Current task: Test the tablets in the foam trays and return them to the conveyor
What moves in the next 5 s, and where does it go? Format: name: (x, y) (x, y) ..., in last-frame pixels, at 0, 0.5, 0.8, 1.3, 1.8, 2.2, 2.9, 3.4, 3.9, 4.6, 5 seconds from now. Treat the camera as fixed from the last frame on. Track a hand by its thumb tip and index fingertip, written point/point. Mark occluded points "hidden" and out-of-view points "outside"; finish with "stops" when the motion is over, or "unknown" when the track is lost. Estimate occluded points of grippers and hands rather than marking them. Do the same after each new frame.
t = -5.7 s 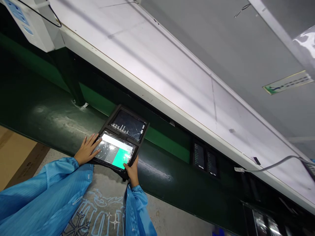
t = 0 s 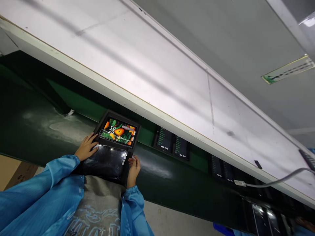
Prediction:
left hand: (98, 147)/(99, 144) (108, 144)/(111, 139) (110, 129)/(112, 125) (94, 148)/(97, 144) (97, 147)/(98, 143) (103, 139)/(106, 133) (94, 162)/(99, 161) (99, 138)/(97, 128) (100, 138)/(97, 129) (89, 165)/(88, 147) (102, 130)/(97, 121)
right hand: (135, 159)/(133, 157) (133, 160)/(131, 158) (132, 161)/(130, 159) (131, 159)/(129, 158) (131, 160)/(129, 158) (131, 160)/(129, 158) (130, 160)/(129, 158) (132, 157)/(132, 155) (133, 137)/(134, 137) stops

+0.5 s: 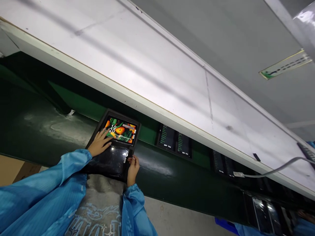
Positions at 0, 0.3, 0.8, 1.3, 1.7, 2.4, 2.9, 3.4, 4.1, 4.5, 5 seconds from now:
left hand: (109, 143)/(112, 138) (110, 128)/(113, 124) (95, 147)/(98, 143) (98, 146)/(99, 143) (104, 138)/(107, 133) (96, 161)/(100, 160) (100, 138)/(98, 128) (101, 138)/(97, 129) (91, 164)/(89, 147) (102, 130)/(97, 121) (111, 124)/(103, 114)
right hand: (134, 158)/(132, 156) (133, 159)/(131, 157) (132, 157)/(130, 156) (132, 158)/(130, 156) (132, 158)/(130, 156) (132, 158)/(130, 156) (133, 155)/(133, 153) (133, 136)/(135, 136) stops

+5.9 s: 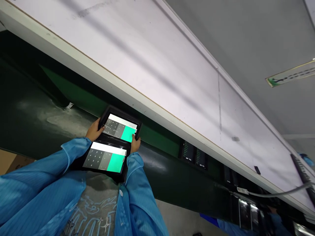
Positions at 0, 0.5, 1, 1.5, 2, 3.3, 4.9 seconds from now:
black foam tray with two tablets: (112, 142) (111, 149) (110, 157) (108, 160) (108, 158) (102, 157) (190, 161)
left hand: (104, 127)/(100, 118) (87, 153)/(86, 141) (88, 156)/(91, 145) (89, 158)/(95, 152) (86, 150)/(89, 140) (90, 151)/(89, 137) unknown
right hand: (134, 135)/(135, 134) (121, 164)/(128, 155) (120, 164)/(127, 154) (120, 166)/(128, 155) (119, 165)/(128, 154) (125, 160)/(130, 155) (163, 146)/(164, 145)

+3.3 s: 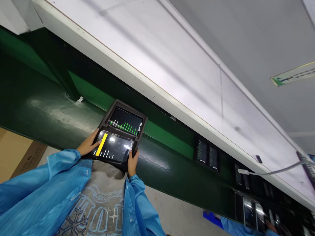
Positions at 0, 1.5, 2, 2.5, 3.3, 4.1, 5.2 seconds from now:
black foam tray with two tablets: (120, 134) (196, 136) (179, 122) stops
black foam tray with two tablets: hidden hidden (121, 137) (119, 138) (118, 135) (123, 131) (118, 133)
right hand: (131, 151)/(136, 148) (168, 139)/(169, 139) (145, 151)/(145, 148) (144, 158)/(143, 157) (135, 149)/(134, 149) unknown

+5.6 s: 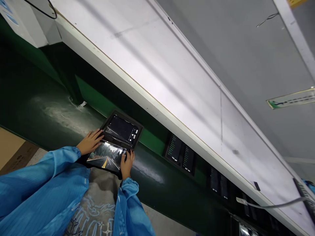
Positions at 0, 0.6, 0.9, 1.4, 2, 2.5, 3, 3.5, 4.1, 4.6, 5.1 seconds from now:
left hand: (100, 143)/(103, 137) (90, 154)/(91, 142) (90, 157)/(89, 142) (89, 155)/(89, 142) (89, 156)/(89, 143) (89, 153)/(90, 143) (93, 147)/(92, 138) (94, 146)/(91, 137) (95, 147)/(91, 138) (94, 146)/(91, 139) (103, 135)/(100, 128)
right hand: (125, 154)/(126, 151) (122, 139)/(124, 134) (120, 144)/(123, 139) (124, 141)/(127, 137) (129, 147)/(130, 141) (129, 154)/(132, 150) (121, 164)/(130, 155) (119, 165)/(130, 157) (118, 165)/(129, 156) (117, 166)/(129, 156) (133, 140)/(141, 138)

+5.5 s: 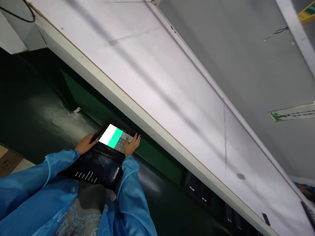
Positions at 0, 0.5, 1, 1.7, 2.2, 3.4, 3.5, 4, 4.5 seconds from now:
left hand: (98, 140)/(97, 134) (99, 137)/(100, 132) (96, 137)/(99, 132) (78, 148)/(84, 139) (79, 148)/(84, 139) (80, 148)/(83, 138) (80, 149)/(83, 138) (84, 163)/(83, 148) (80, 171)/(78, 152)
right hand: (128, 137)/(135, 134) (120, 137)/(119, 131) (122, 137)/(119, 130) (118, 150)/(117, 145) (120, 141)/(121, 136) (123, 142)/(123, 138) (120, 150)/(120, 145) (102, 164)/(105, 154) (103, 146)/(106, 139)

